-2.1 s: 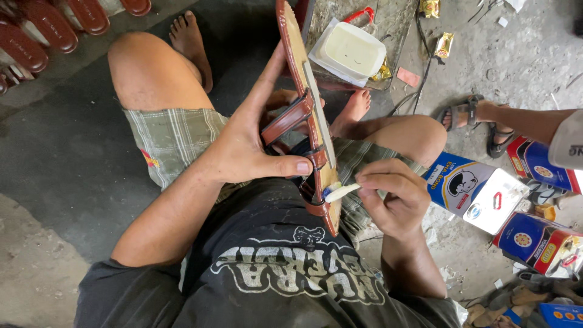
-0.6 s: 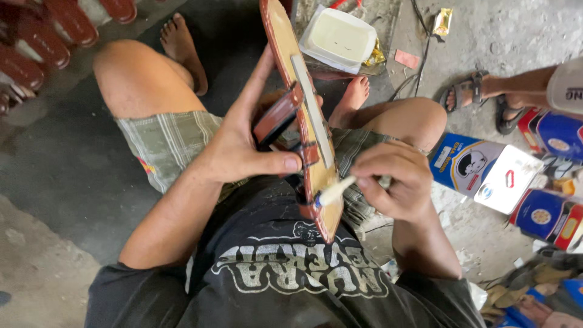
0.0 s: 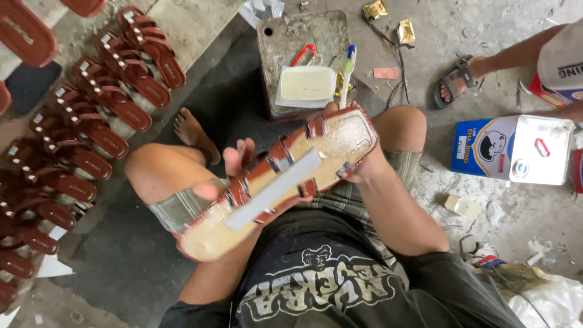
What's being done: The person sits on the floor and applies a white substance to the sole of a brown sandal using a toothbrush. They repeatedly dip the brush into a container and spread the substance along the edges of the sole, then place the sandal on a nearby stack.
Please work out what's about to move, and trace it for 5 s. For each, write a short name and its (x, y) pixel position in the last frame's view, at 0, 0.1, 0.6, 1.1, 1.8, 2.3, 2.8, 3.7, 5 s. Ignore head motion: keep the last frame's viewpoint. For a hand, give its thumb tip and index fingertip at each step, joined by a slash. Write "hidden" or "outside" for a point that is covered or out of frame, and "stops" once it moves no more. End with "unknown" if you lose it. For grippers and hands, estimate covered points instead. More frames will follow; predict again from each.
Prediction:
brown strapped sandal with tan sole: (278, 180) (300, 179) (294, 142) (207, 4) (239, 7) (242, 5) (240, 6) (248, 9) (259, 10)
white and blue toothbrush: (345, 88) (352, 73) (304, 47) (364, 38) (356, 35) (357, 37) (357, 35) (356, 40) (353, 42)
left hand: (300, 190)/(288, 149) (288, 176)/(280, 140) (272, 120)/(279, 100) (183, 1)/outside (220, 3)/outside (221, 0)/outside (222, 2)/outside (230, 8)/outside (175, 67)/(159, 42)
right hand: (343, 114)/(328, 113) (350, 106)/(345, 117) (295, 92)/(306, 79) (337, 55)/(349, 59) (331, 48)/(348, 50) (332, 49)/(349, 53) (331, 47)/(349, 52) (331, 53)/(347, 57) (326, 62)/(342, 64)

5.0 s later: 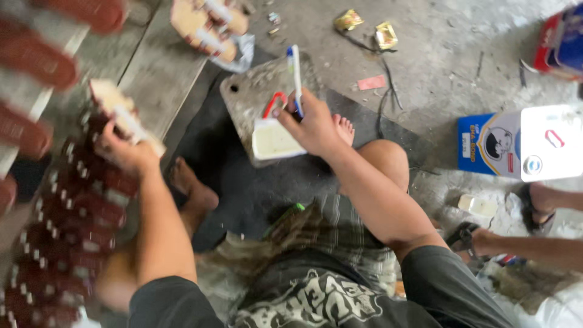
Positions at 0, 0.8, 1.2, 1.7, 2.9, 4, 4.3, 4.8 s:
brown strapped sandal with tan sole: (126, 118) (218, 271) (223, 268) (227, 254) (241, 260) (257, 308) (260, 310) outside
white and blue toothbrush: (297, 85) (297, 221) (289, 153) (300, 221) (301, 267) (307, 268) (304, 264) (308, 274)
left hand: (141, 133)/(116, 118) (166, 283)/(172, 226) (247, 278)/(188, 257) (259, 273)/(217, 274) (269, 287)/(260, 299) outside/(229, 294) outside/(232, 277) outside/(233, 268)
right hand: (275, 113)/(293, 110) (290, 241)/(294, 231) (293, 159)/(289, 151) (310, 225)/(303, 218) (304, 267)/(300, 264) (309, 270)/(309, 265) (307, 263)/(308, 259) (311, 269)/(308, 268)

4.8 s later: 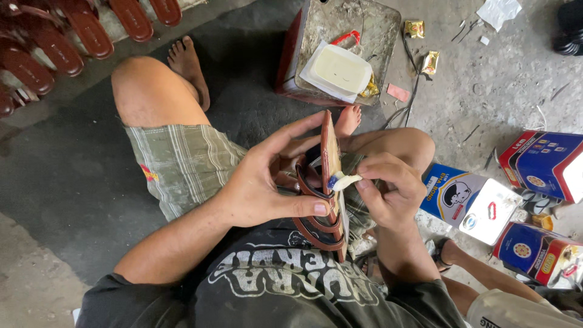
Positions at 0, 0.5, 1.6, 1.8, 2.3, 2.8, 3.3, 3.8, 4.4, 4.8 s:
brown strapped sandal with tan sole: (332, 186) (300, 171) (321, 185) (320, 186) (319, 184) (318, 184) (319, 181) (316, 178) (319, 185) (317, 197)
white and blue toothbrush: (358, 179) (381, 108) (349, 154) (349, 169) (350, 172) (354, 168) (353, 173) (352, 193) (357, 178) (353, 167)
left hand: (322, 209)/(321, 117) (276, 130)/(302, 121) (309, 155)/(309, 108) (307, 153)/(307, 105) (305, 151)/(303, 103) (308, 156)/(305, 106) (307, 154)/(305, 100) (293, 138)/(295, 93) (302, 146)/(306, 99) (301, 153)/(315, 109)
right hand: (361, 177)/(365, 170) (386, 114)/(392, 99) (352, 159)/(356, 152) (353, 167)/(358, 162) (354, 170)/(359, 165) (360, 168)/(364, 164) (358, 173)/(363, 169) (355, 188)/(360, 182) (363, 176)/(368, 170) (355, 170)/(360, 165)

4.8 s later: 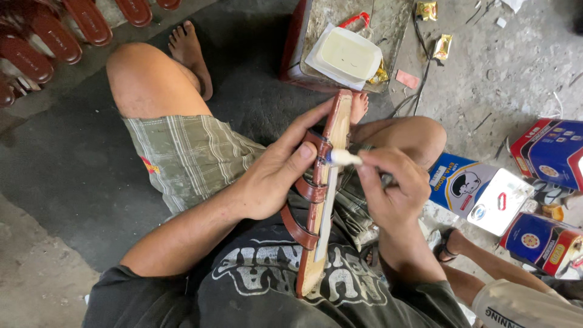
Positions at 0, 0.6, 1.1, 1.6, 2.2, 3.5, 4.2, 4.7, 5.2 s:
brown strapped sandal with tan sole: (322, 191) (307, 192) (291, 148) (310, 146) (305, 136) (297, 128) (322, 107) (299, 106) (302, 126)
white and blue toothbrush: (359, 161) (393, 110) (389, 93) (349, 156) (354, 176) (356, 189) (386, 145) (371, 78) (362, 135)
left hand: (307, 146)/(321, 98) (257, 196)/(312, 125) (280, 173)/(268, 89) (313, 190)/(283, 75) (311, 180)/(269, 66) (306, 165)/(260, 57) (311, 149)/(307, 92) (304, 137)/(281, 82) (297, 142)/(288, 143)
right hand: (361, 164)/(366, 159) (383, 105)/(386, 100) (382, 93)/(386, 85) (355, 159)/(357, 153) (358, 176)/(362, 170) (362, 189)/(367, 182) (358, 137)/(370, 142) (371, 81)/(370, 74) (364, 141)/(365, 130)

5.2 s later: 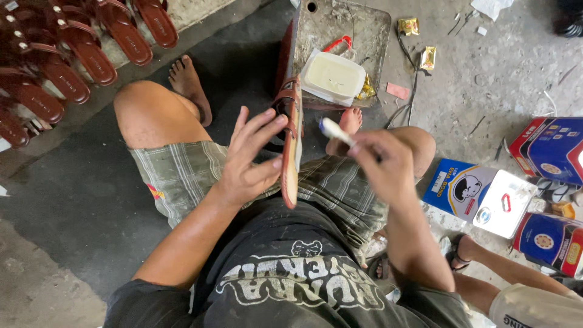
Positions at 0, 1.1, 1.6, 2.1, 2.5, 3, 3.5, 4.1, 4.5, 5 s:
brown strapped sandal with tan sole: (291, 138) (304, 144) (323, 156) (322, 171) (314, 176) (309, 177) (310, 165) (314, 164) (311, 152) (308, 140)
white and blue toothbrush: (351, 142) (335, 184) (353, 138) (363, 125) (356, 139) (353, 157) (353, 167) (357, 157) (352, 164) (352, 181)
left hand: (288, 154)/(277, 156) (305, 160)/(296, 134) (316, 182)/(323, 131) (315, 176)/(326, 119) (311, 168)/(319, 104) (308, 164)/(311, 99) (305, 154)/(303, 88) (301, 149)/(310, 144) (301, 155)/(307, 146) (299, 158)/(303, 144)
right hand: (353, 147)/(353, 137) (338, 187)/(340, 182) (358, 146)/(361, 138) (365, 133)/(372, 125) (357, 141)/(364, 136) (353, 155)/(360, 155) (357, 161)/(363, 161) (364, 158)/(368, 155) (357, 163)/(363, 161) (361, 171)/(364, 168)

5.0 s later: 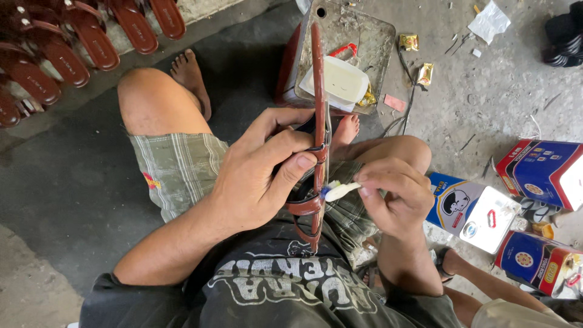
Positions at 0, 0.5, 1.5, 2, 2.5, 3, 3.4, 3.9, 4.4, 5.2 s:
brown strapped sandal with tan sole: (319, 141) (289, 170) (304, 135) (300, 129) (302, 131) (299, 130) (297, 132) (296, 134) (299, 152) (281, 116)
white and blue toothbrush: (354, 186) (363, 101) (337, 175) (335, 185) (340, 187) (337, 194) (338, 199) (332, 207) (336, 146) (360, 114)
left hand: (309, 159)/(313, 146) (276, 138)/(289, 133) (294, 134)/(297, 127) (290, 129)/(294, 123) (290, 129)/(295, 124) (288, 126)/(293, 123) (285, 124)/(290, 121) (281, 124)/(289, 118) (283, 126)/(292, 129) (254, 125)/(262, 93)
right hand: (363, 177)/(367, 174) (366, 104)/(365, 99) (342, 179)/(344, 172) (339, 184)/(342, 181) (344, 187)/(346, 182) (341, 192)/(344, 188) (342, 194)/(345, 190) (339, 199)/(340, 196) (339, 150)/(342, 144) (357, 132)/(327, 123)

